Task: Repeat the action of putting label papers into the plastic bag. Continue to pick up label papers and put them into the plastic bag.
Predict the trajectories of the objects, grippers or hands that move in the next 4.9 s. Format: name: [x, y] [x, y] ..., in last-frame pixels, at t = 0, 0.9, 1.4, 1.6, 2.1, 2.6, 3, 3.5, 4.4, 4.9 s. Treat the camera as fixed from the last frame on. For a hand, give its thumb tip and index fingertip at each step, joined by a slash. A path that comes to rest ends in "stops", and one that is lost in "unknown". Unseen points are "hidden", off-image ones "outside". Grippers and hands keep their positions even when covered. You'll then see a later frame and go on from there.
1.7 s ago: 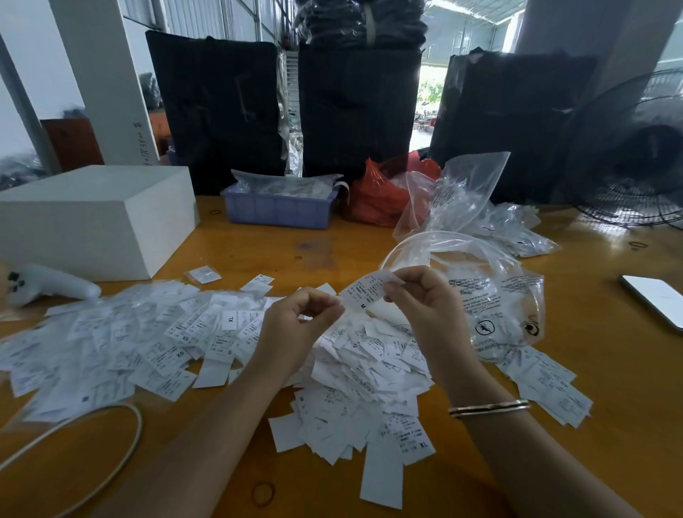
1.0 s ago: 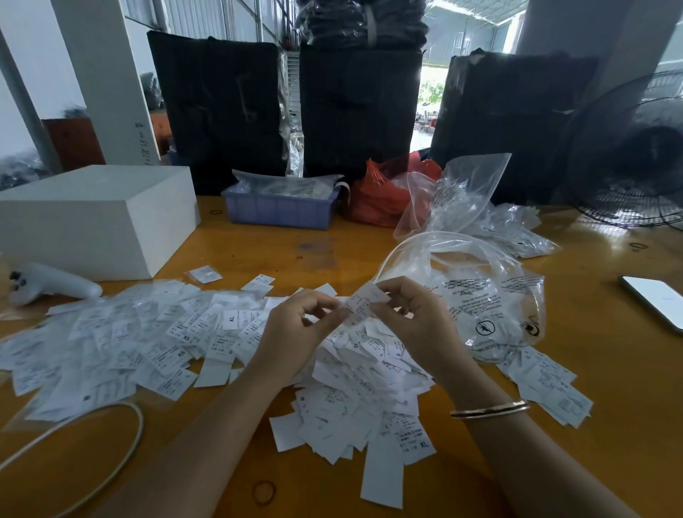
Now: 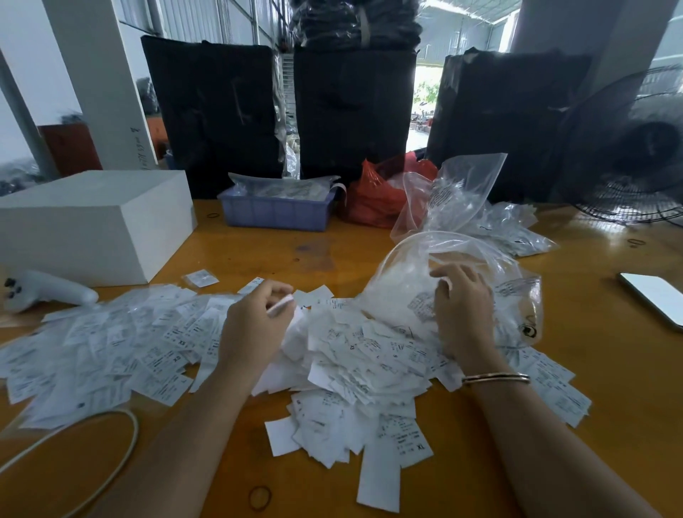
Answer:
small clear plastic bag: hidden hidden [356, 307] [351, 314] [324, 314] [332, 312] [335, 312] [335, 309] [336, 307] [322, 300]
white printed label: hidden hidden hidden hidden hidden [397, 323] [368, 312] [365, 311] [350, 303] [349, 313]
left hand: [293, 297]/[292, 288] [318, 312]/[323, 304] [338, 292]/[348, 290] [340, 289]/[355, 305] [321, 305]/[324, 298] [325, 305]/[326, 305] [327, 308]/[324, 310] [321, 301]/[324, 300] [347, 317]/[342, 323] [342, 315]/[342, 311]
right hand: [442, 283]/[432, 271] [434, 289]/[423, 270] [382, 296]/[381, 271] [370, 308]/[365, 286] [397, 362]/[401, 340] [399, 301]/[387, 305] [371, 306]/[356, 303] [371, 310]/[364, 297] [353, 302]/[349, 308] [360, 309]/[352, 312]

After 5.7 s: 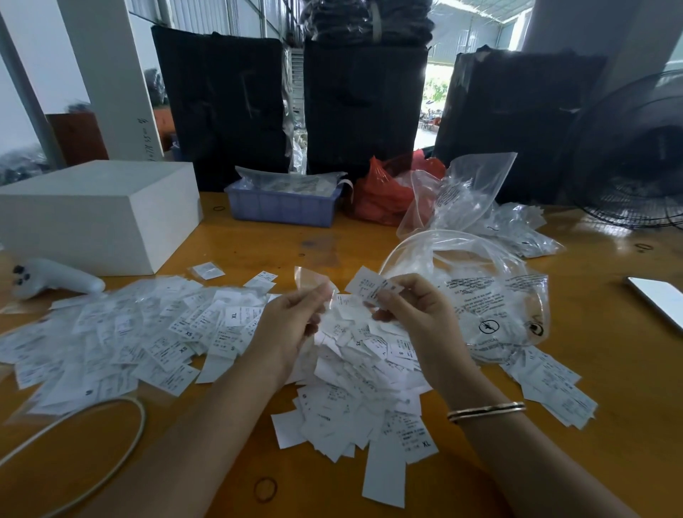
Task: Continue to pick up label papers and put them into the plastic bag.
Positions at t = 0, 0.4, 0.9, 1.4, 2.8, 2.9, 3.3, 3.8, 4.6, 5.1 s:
small clear plastic bag: [314, 283] [305, 283] [308, 288] [298, 286] [313, 293] [313, 293] [316, 292] [315, 286] [325, 298] [348, 308]
white printed label: [370, 286] [339, 343] [349, 319] [358, 308] [365, 298] [363, 303] [359, 307] [352, 318] [343, 300] [354, 308]
left hand: [332, 287]/[334, 302] [326, 282]/[329, 304] [326, 285]/[338, 298] [321, 284]/[318, 293] [335, 294]/[335, 297] [335, 294]/[334, 297] [339, 293]/[338, 287] [344, 299]/[347, 296] [352, 301]/[336, 287] [353, 313]/[346, 296]
right hand: [378, 294]/[379, 292] [339, 344]/[331, 339] [361, 316]/[350, 311] [365, 309]/[359, 312] [357, 307]/[356, 314] [353, 310]/[354, 318] [355, 311]/[352, 325] [351, 316]/[352, 338] [371, 297]/[361, 310] [365, 301]/[372, 308]

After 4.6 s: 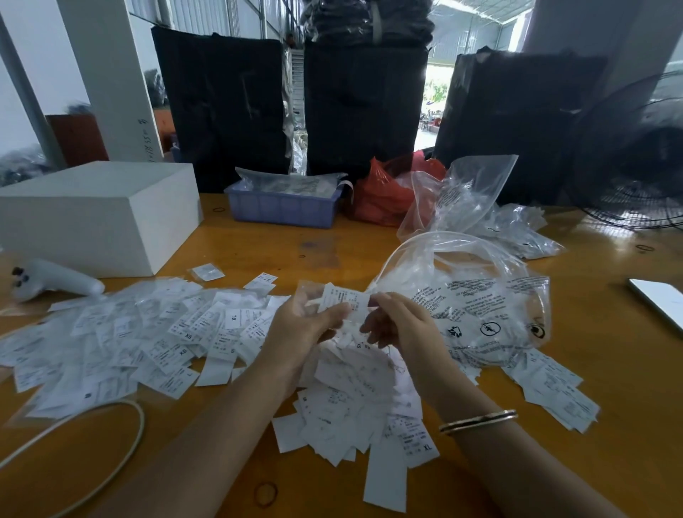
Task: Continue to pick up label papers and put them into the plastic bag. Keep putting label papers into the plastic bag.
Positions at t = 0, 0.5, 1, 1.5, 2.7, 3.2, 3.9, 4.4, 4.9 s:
small clear plastic bag: [326, 300] [348, 310] [341, 306] hidden hidden hidden hidden hidden hidden
small clear plastic bag: hidden hidden hidden hidden [359, 307] [324, 299] [326, 297] [321, 294] [316, 291]
left hand: [352, 303]/[336, 289] [354, 315]/[346, 299] [344, 306]/[339, 293] [275, 305]/[270, 280] [340, 309]/[341, 307] [322, 301]/[330, 285] [319, 292]/[325, 292] [324, 302]/[325, 285] [323, 298]/[319, 283]
right hand: [372, 299]/[362, 312] [366, 303]/[373, 311] [345, 311]/[340, 289] [445, 305]/[441, 274] [395, 299]/[378, 288] [394, 320]/[383, 326] [382, 310]/[378, 296] [377, 324]/[370, 320] [390, 306]/[384, 299]

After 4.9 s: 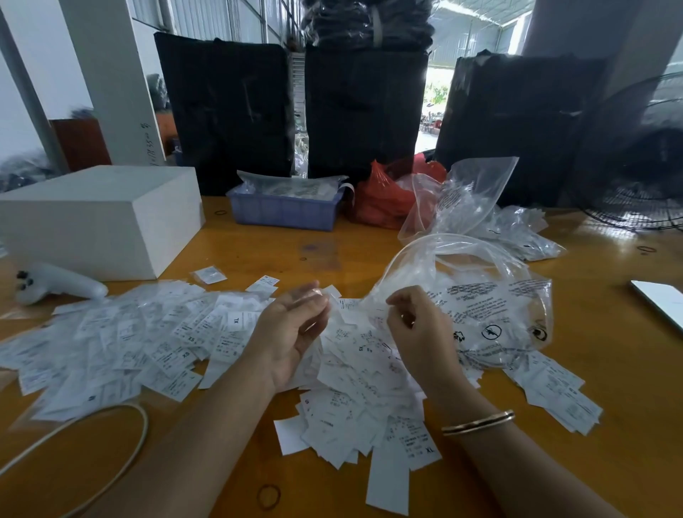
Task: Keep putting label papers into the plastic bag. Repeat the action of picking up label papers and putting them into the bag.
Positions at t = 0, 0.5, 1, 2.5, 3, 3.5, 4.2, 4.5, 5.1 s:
small clear plastic bag: [318, 294] [328, 298] [317, 298] [316, 293] [302, 297] [303, 299] [351, 316] [316, 308] hidden
white printed label: hidden [370, 288] [351, 303] [370, 285] [348, 315] [350, 319] [355, 316] [316, 308] hidden
left hand: [325, 301]/[321, 285] [329, 298]/[330, 288] [325, 298]/[326, 286] [320, 280]/[332, 287] [319, 285]/[320, 297] [322, 289]/[320, 286] [343, 306]/[348, 305] [334, 298]/[330, 291] [275, 305]/[268, 280]
right hand: [391, 308]/[386, 302] [378, 304]/[380, 304] [363, 315]/[371, 318] [384, 297]/[380, 296] [363, 323]/[356, 319] [361, 325]/[357, 317] [373, 306]/[366, 306] [366, 296]/[362, 266] [465, 306]/[451, 285]

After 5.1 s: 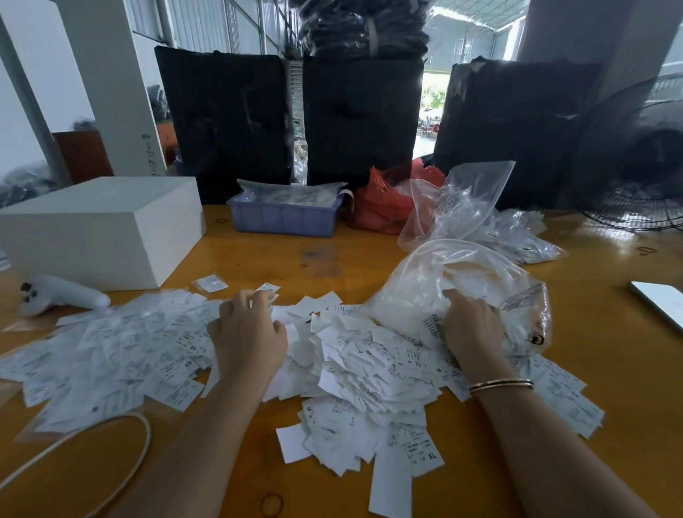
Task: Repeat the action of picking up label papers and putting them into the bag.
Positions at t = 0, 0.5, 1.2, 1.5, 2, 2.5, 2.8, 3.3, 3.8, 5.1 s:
small clear plastic bag: hidden [368, 308] [329, 313] [326, 311] [322, 304] [330, 309] [336, 312] [344, 315] [350, 313] [338, 312]
white printed label: hidden hidden hidden hidden hidden [385, 320] [369, 307] [381, 305] [363, 312] [338, 312]
left hand: [275, 313]/[268, 287] [357, 317]/[358, 296] [327, 310]/[332, 304] [322, 304]/[319, 304] [330, 303]/[322, 291] [307, 307]/[331, 299] [336, 310]/[328, 286] [339, 319]/[337, 298] [347, 316]/[350, 300] [344, 313]/[343, 298]
right hand: [465, 310]/[451, 289] [385, 309]/[379, 285] [384, 333]/[388, 348] [384, 326]/[365, 313] [384, 335]/[373, 336] [389, 319]/[386, 289] [376, 320]/[371, 322] [381, 307]/[377, 283] [376, 309]/[365, 298] [360, 340]/[345, 297]

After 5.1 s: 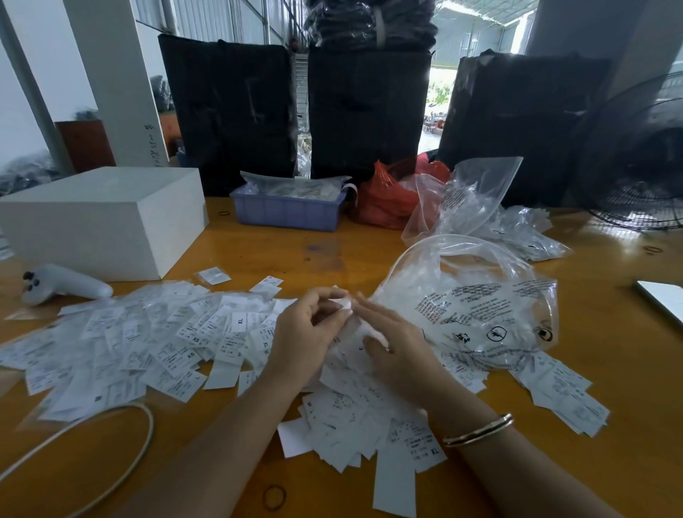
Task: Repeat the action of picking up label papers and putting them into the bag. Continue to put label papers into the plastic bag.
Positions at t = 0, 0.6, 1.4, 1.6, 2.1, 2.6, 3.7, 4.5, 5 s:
small clear plastic bag: hidden hidden [374, 302] [362, 315] [347, 309] [353, 309] [354, 308] [347, 317] [295, 302]
white printed label: hidden hidden hidden hidden hidden [404, 279] [375, 305] [349, 317] [295, 302]
left hand: [348, 307]/[348, 292] [287, 305]/[281, 276] [362, 307]/[363, 289] [370, 313]/[365, 304] [343, 305]/[337, 303] [349, 306]/[347, 301] [349, 299]/[351, 305] [350, 307]/[346, 297] [303, 297]/[307, 289]
right hand: [364, 334]/[349, 291] [459, 307]/[457, 276] [392, 298]/[391, 273] [368, 320]/[364, 293] [373, 326]/[376, 338] [409, 279]/[414, 278] [379, 306]/[379, 301] [356, 321]/[351, 319] [462, 294]/[459, 273]

